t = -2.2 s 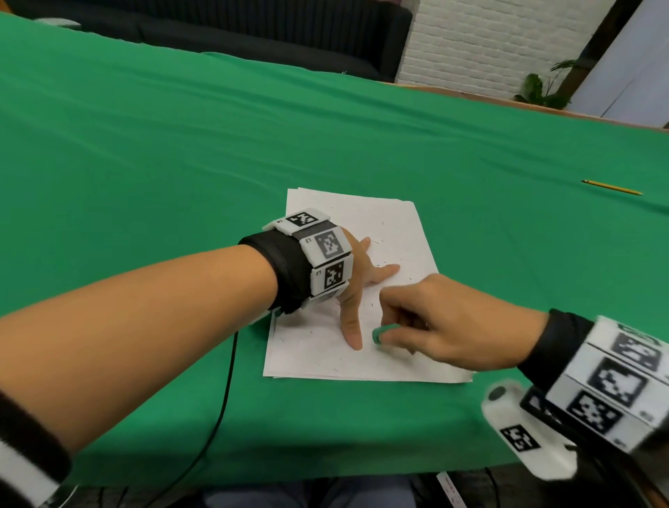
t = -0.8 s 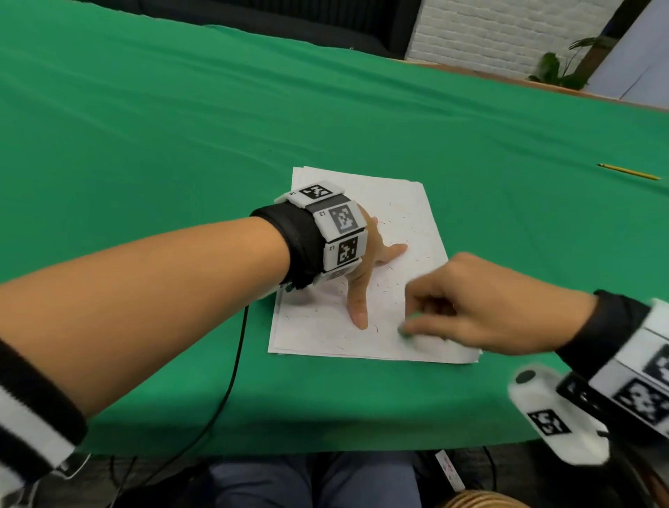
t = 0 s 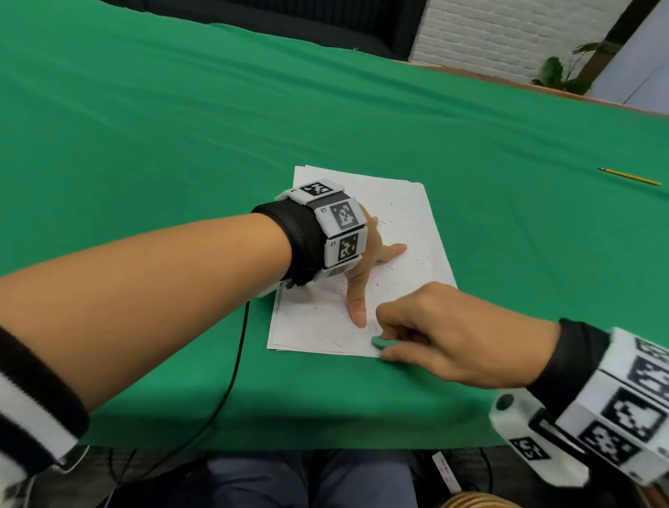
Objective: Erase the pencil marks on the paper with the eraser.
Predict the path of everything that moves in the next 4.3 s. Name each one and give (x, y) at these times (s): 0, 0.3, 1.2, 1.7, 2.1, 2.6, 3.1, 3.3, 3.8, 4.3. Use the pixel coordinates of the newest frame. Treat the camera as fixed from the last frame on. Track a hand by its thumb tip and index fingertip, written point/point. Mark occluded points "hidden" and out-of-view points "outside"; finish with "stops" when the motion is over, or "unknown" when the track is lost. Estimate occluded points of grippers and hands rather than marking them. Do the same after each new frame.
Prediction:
teal eraser: (383, 342) (383, 339) (406, 321) (416, 332) (415, 332) (424, 328) (424, 317) (417, 326) (414, 344) (443, 329)
left hand: (359, 319)/(408, 239) (360, 319)/(408, 240) (368, 345)/(433, 279) (369, 346)/(437, 272) (369, 344)/(435, 274) (368, 344)/(434, 270) (369, 343)/(433, 271) (369, 345)/(435, 272) (370, 344)/(436, 271) (426, 338)/(466, 288)
right hand: (377, 348)/(412, 342) (376, 341)/(412, 337) (403, 321)/(427, 320) (412, 330)/(439, 330) (413, 330)/(436, 330) (418, 325)/(444, 327) (421, 314)/(439, 320) (413, 333)/(432, 330) (410, 339)/(432, 338) (439, 324)/(455, 329)

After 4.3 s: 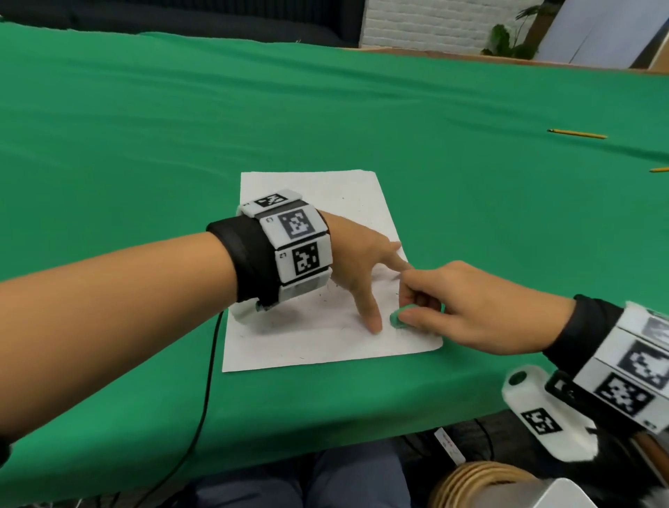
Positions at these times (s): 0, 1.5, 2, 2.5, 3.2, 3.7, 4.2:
teal eraser: (400, 317) (409, 327) (415, 329) (419, 331) (438, 336) (419, 305) (430, 321)
left hand: (386, 329)/(423, 271) (374, 346)/(420, 266) stops
right hand: (396, 313)/(412, 315) (406, 324)/(419, 321) (411, 326)/(424, 321) (415, 329)/(431, 325) (428, 333)/(444, 328) (415, 306)/(426, 302) (426, 322)/(444, 316)

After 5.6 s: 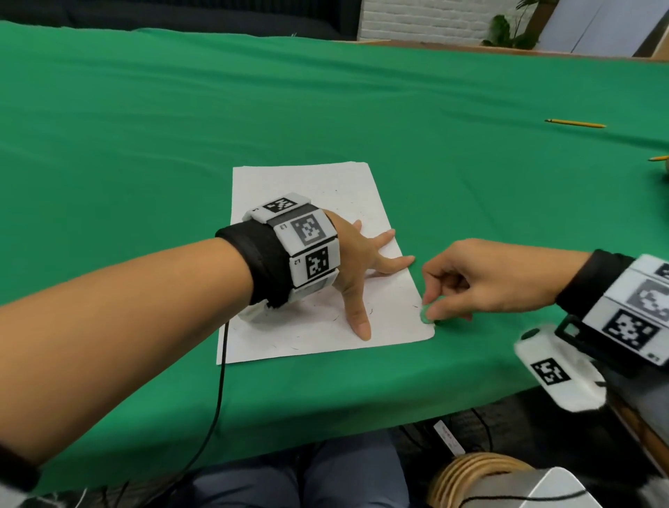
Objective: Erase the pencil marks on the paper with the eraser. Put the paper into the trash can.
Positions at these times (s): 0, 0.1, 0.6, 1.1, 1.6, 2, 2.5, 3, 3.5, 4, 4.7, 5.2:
white paper sheets: (314, 252) (314, 252) (314, 252) (314, 252) (314, 252) (319, 252) (311, 253) (311, 256) (444, 318) outside outside outside
teal eraser: (428, 313) (416, 293) (421, 295) (406, 199) (337, 167) hidden hidden hidden hidden (488, 272) hidden hidden
left hand: (367, 335)/(412, 255) (367, 336)/(412, 259) (363, 334)/(410, 259) (318, 207)/(307, 210) (306, 182)/(280, 202) (275, 231)/(228, 242) (269, 219)/(239, 227) (245, 229)/(242, 244) (363, 238)/(352, 255) (657, 434)/(622, 436) (607, 501)/(596, 496) (655, 467)/(641, 480)
right hand: (417, 311)/(431, 307) (410, 285)/(422, 287) (415, 287)/(425, 286) (398, 207)/(398, 207) (306, 178)/(343, 181) (386, 197)/(404, 210) (365, 228)/(404, 250) (379, 224)/(397, 239) (530, 302)/(516, 316) outside outside outside

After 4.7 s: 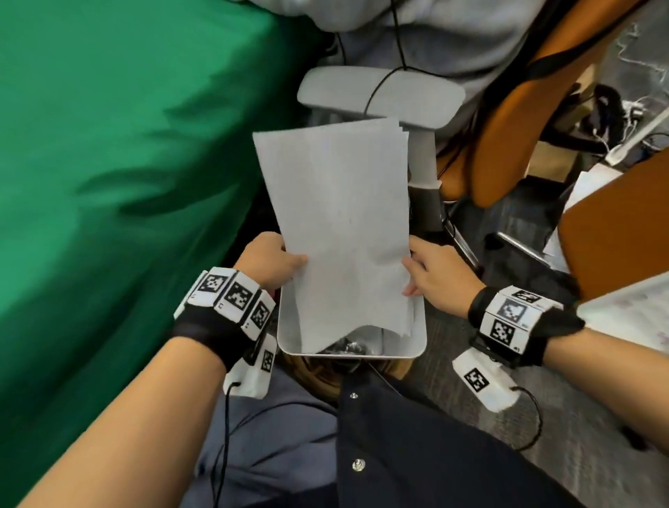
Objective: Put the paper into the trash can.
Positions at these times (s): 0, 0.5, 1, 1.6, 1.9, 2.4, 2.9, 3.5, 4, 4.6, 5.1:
white paper sheets: (345, 233) (337, 259) (327, 240) (332, 255) (315, 247) (296, 246) (273, 234) (302, 233) (296, 234) (304, 234) (297, 249)
left hand: (305, 256)/(305, 259) (279, 213)/(287, 229) (277, 198)/(291, 214) (290, 212)/(302, 228) (264, 202)/(276, 222) (253, 208)/(273, 223) (214, 184)/(212, 221) (242, 184)/(262, 183) (240, 171)/(257, 174) (251, 178)/(268, 178) (253, 182)/(271, 181)
right hand: (405, 255)/(387, 246) (401, 272)/(390, 278) (297, 301)/(297, 243) (329, 274)/(322, 267) (342, 239)/(345, 250) (288, 269)/(282, 288) (316, 278)/(306, 288) (280, 191)/(268, 154) (341, 301)/(333, 258) (290, 303)/(293, 289) (326, 199)/(341, 191)

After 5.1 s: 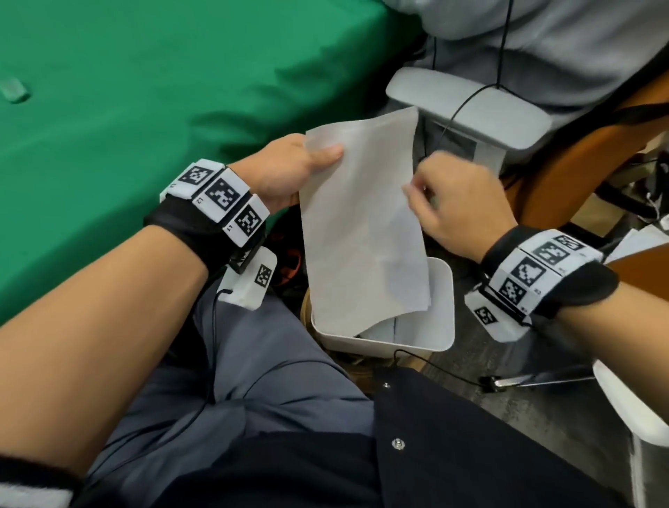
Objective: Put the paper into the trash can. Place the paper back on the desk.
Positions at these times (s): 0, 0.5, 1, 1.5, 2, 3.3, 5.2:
white paper sheets: (364, 225) (375, 215) (373, 204) (381, 186) (420, 139) (411, 138) outside
left hand: (342, 153)/(355, 157) (331, 129)/(347, 130) (332, 125)/(342, 135) (329, 129)/(338, 125) (363, 255)/(357, 257) (345, 170)/(354, 173) outside
right hand: (404, 185)/(416, 182) (406, 260)/(399, 245) (417, 287)/(402, 271) (432, 167)/(425, 187) (479, 117)/(458, 127) (389, 290)/(394, 256) outside

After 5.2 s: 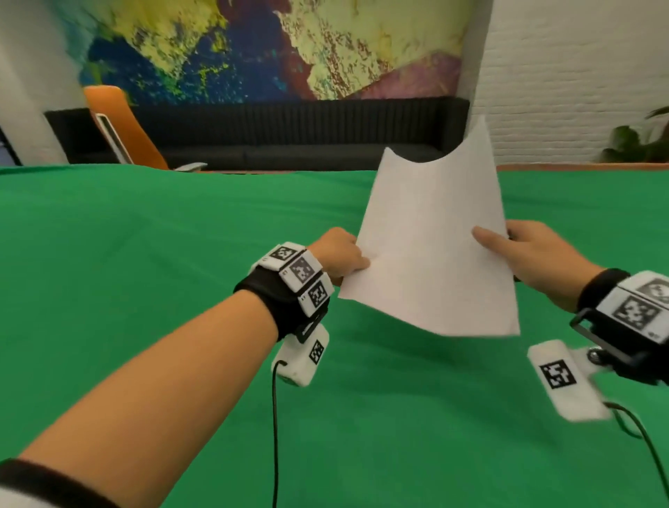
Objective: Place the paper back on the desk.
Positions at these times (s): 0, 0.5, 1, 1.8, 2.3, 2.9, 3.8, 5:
white paper sheets: (435, 243) (401, 231) (378, 223) (385, 241) stops
teal eraser: hidden (620, 408) (576, 346) (384, 269) stops
right hand: (474, 229)/(468, 247) (608, 447)/(631, 408) (606, 369)/(572, 350) (421, 294)/(401, 281) (390, 291)/(366, 280) (343, 308)/(327, 289) (449, 409)/(388, 397) (331, 466)/(357, 411)

